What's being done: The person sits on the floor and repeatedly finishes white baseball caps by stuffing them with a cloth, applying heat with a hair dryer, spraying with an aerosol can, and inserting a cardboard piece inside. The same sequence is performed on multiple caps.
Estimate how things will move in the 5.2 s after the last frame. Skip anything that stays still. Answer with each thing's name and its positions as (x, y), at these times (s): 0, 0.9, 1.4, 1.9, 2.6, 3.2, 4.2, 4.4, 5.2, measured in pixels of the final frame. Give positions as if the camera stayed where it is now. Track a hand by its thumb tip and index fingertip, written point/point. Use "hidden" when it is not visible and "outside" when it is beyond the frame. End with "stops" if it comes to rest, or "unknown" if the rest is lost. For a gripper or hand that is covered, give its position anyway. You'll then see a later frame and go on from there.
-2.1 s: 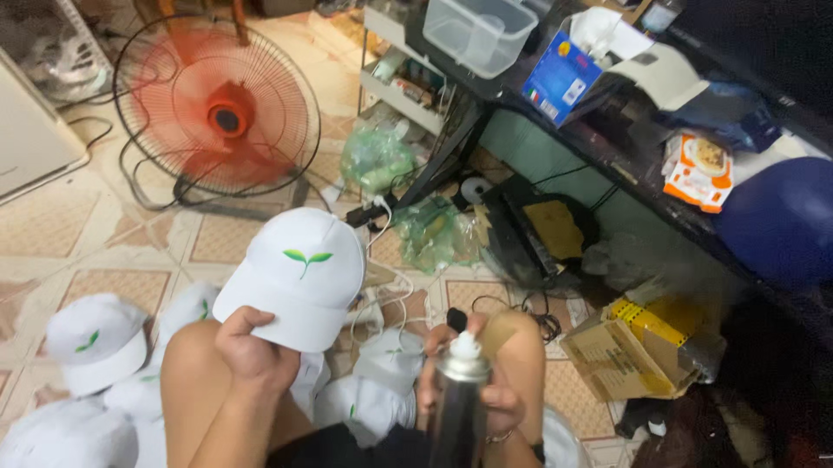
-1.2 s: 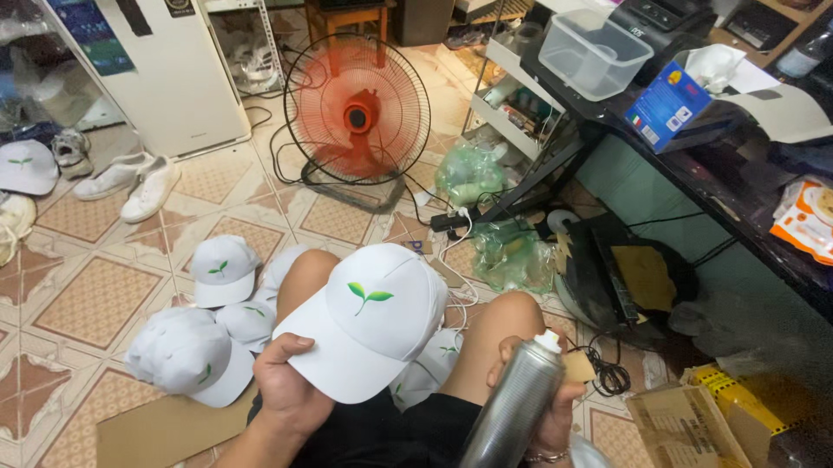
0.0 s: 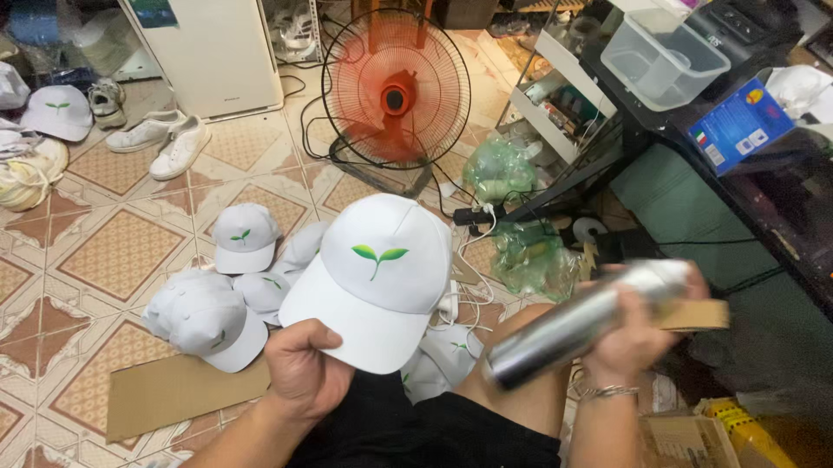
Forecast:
white baseball cap with sprout logo: (372, 279) (259, 256) (252, 254) (254, 251) (271, 243) (278, 253) (329, 252) (356, 254) (476, 338)
silver aerosol spray can: (583, 325) (385, 277) (337, 298) (342, 301) (355, 257) (351, 259) (459, 375) (464, 389) hidden
small cardboard strip: (690, 315) (470, 309) (341, 306) (348, 309) (362, 259) (357, 261) (473, 311) (483, 317) (571, 366)
left hand: (330, 339)/(355, 271) (200, 327)/(229, 257) (196, 321)/(231, 256) (212, 317)/(233, 251) (296, 326)/(289, 335) (304, 340)/(290, 347) (288, 318)/(306, 263) (324, 304)/(345, 257) (464, 415)/(460, 335)
right hand: (576, 299)/(636, 276) (332, 249)/(345, 188) (321, 302)/(326, 245) (326, 304)/(330, 246) (328, 283)/(338, 225) (322, 274)/(336, 212) (458, 310)/(487, 298) (464, 333)/(481, 318) (518, 340)/(519, 336)

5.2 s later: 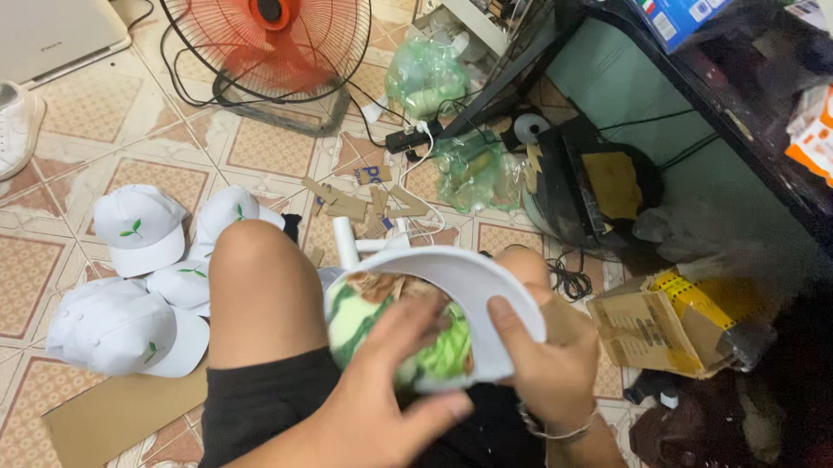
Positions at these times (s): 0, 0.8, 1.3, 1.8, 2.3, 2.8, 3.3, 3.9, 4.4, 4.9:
white baseball cap with sprout logo: (449, 306) (410, 320) (481, 287) (515, 235) (445, 281) (428, 326) (428, 326) (428, 326) (428, 326) (406, 343)
small cardboard strip: (557, 319) (501, 310) (571, 270) (611, 288) (600, 347) (434, 394) (432, 351) (424, 345) (427, 336) (458, 302)
watermelon plush toy: (354, 322) (314, 358) (358, 325) (389, 303) (393, 268) (401, 198) stops
green and brown patterned cloth bundle: (429, 331) (412, 370) (420, 344) (406, 255) stops
left hand: (448, 411)/(430, 313) (402, 373)/(413, 338) (401, 324)/(392, 298) (448, 315)/(424, 279) (410, 352)/(417, 361) (430, 433)/(424, 372) (425, 367)/(433, 328) (415, 357)/(424, 317) (390, 357)/(406, 300) (407, 367)/(375, 353)
right hand: (496, 301)/(496, 294) (451, 308)/(450, 306) (530, 262)/(548, 270) (574, 261)/(576, 253) (610, 344)/(572, 333) (438, 400)/(431, 400) (442, 358)/(428, 354) (437, 358)/(427, 339) (448, 357)/(433, 322) (473, 318)/(462, 317)

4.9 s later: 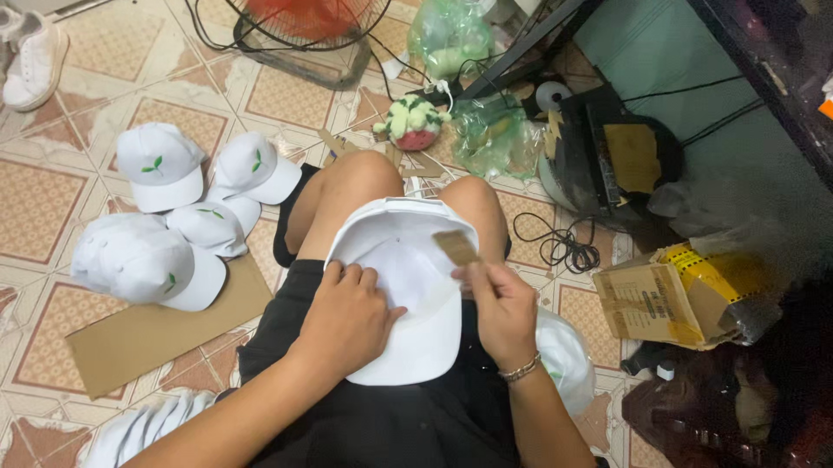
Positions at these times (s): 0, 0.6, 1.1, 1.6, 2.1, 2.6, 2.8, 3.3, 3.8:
white baseball cap with sprout logo: (404, 283) (422, 273) (422, 283) (421, 280) (413, 261) (406, 282) (405, 290) (401, 300) (412, 295)
small cardboard strip: (457, 250) (405, 287) (411, 295) (419, 305) (411, 285) (408, 298) (404, 299) (414, 297) (421, 294)
left hand: (403, 309)/(371, 295) (394, 318)/(396, 307) (391, 310)/(393, 307) (393, 301)/(391, 281) (365, 272)/(348, 229) (347, 265)/(337, 269) (348, 274)/(352, 269) (344, 293)/(358, 286) (395, 303)/(365, 290)
right hand: (470, 265)/(460, 264) (423, 285)/(420, 278) (417, 308)/(425, 305) (437, 299)/(436, 284) (462, 288)/(488, 261) (472, 277)/(457, 274) (475, 284)/(451, 280) (482, 296)/(447, 298) (477, 302)/(467, 303)

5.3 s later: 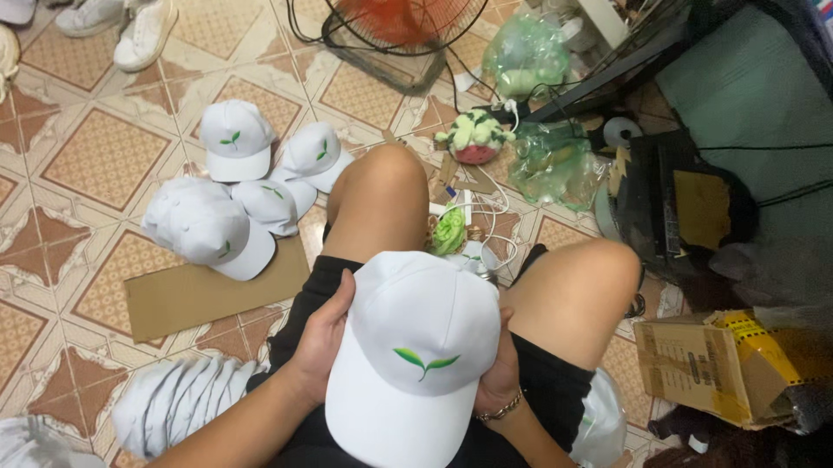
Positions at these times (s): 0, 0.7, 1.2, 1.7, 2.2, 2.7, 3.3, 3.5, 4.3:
white baseball cap with sprout logo: (414, 354) (451, 299) (235, 85) (241, 141) (242, 146) (228, 129) stops
white baseball cap with sprout logo: hidden hidden hidden (393, 214) (393, 214) (393, 214) (378, 244) (383, 230) (452, 188)
left hand: (349, 274)/(408, 279) (417, 244)/(422, 266) (182, 121)/(207, 103) (225, 123)/(237, 119) (222, 109)/(222, 103) (271, 98)/(273, 91) (370, 211)/(374, 206) (395, 218)/(399, 188) (438, 137)/(394, 118)
right hand: (507, 305)/(447, 293) (508, 225)/(462, 239) (557, 205)/(540, 202) (538, 221)/(522, 218) (517, 206)/(503, 207) (444, 235)/(459, 230) (398, 252)/(402, 245) (427, 233)/(435, 219) (488, 191)/(492, 189)

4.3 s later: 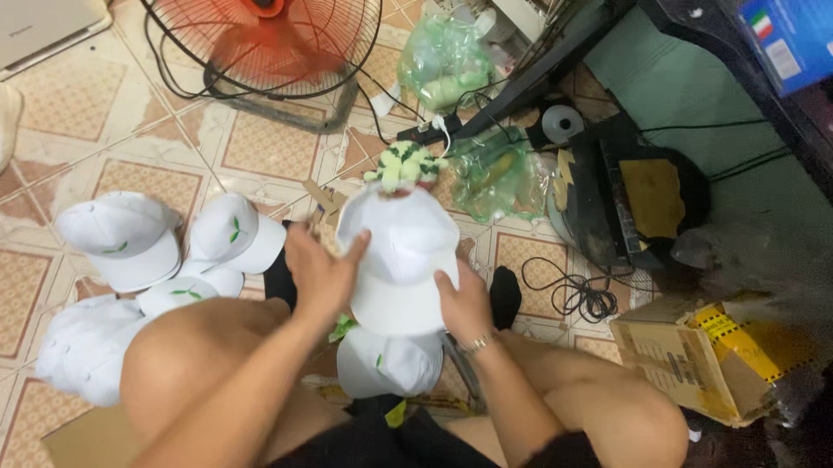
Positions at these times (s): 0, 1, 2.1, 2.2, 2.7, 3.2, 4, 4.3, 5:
watermelon plush toy: (406, 168) (441, 161) (410, 402) (392, 365) (240, 158) (286, 162) hidden hidden hidden
green and brown patterned cloth bundle: (342, 326) (342, 326) (342, 326) (342, 326) (382, 286) (389, 290) (428, 407) (424, 434) (421, 405)
white baseball cap with sprout logo: (397, 257) (308, 194) (383, 462) (369, 434) (264, 211) (306, 218) outside outside outside
left hand: (365, 234)/(307, 219) (309, 214)/(307, 213) outside (358, 467)/(369, 445) (253, 217)/(250, 205) (287, 214)/(288, 207) outside/(371, 462) outside outside
right hand: (436, 273)/(440, 263) (443, 161)/(455, 163) (390, 460)/(396, 400) (381, 432)/(390, 367) (391, 287)/(399, 260) (386, 278)/(387, 281) outside/(456, 448) outside outside

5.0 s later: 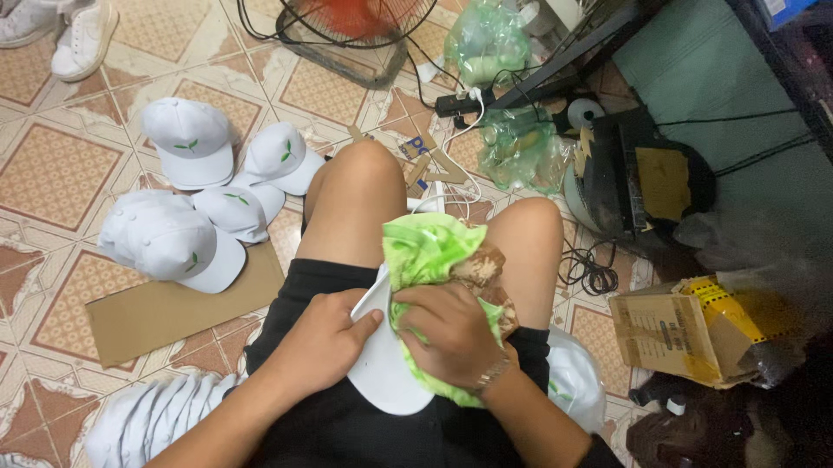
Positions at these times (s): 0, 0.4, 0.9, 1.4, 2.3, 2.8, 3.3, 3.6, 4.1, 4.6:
watermelon plush toy: hidden (441, 246) (459, 262) (476, 278) (506, 304) hidden hidden hidden hidden hidden
green and brown patterned cloth bundle: (442, 292) (446, 320) (451, 312) (442, 284) (450, 295) (491, 299) (531, 303) (491, 295) (487, 292) (482, 299)
white baseball cap with sprout logo: (391, 344) (394, 339) (398, 338) (399, 323) (400, 314) (469, 317) (466, 292) (436, 290) (433, 280) (438, 385)
left hand: (378, 309)/(380, 316) (395, 285)/(386, 288) (386, 299)/(377, 309) (386, 363)/(386, 365) (396, 363)/(394, 384) (492, 422)/(455, 412) (463, 374)/(445, 366) (429, 365)/(416, 360) (417, 355)/(409, 346) (348, 417)/(356, 397)
right hand: (396, 324)/(402, 313) (405, 311)/(408, 296) (417, 333)/(428, 273) (414, 328)/(407, 327) (461, 368)/(434, 338) (454, 355)/(462, 347) (473, 362)/(483, 340) (426, 334)/(429, 323) (393, 321)/(390, 293) (466, 372)/(491, 334)

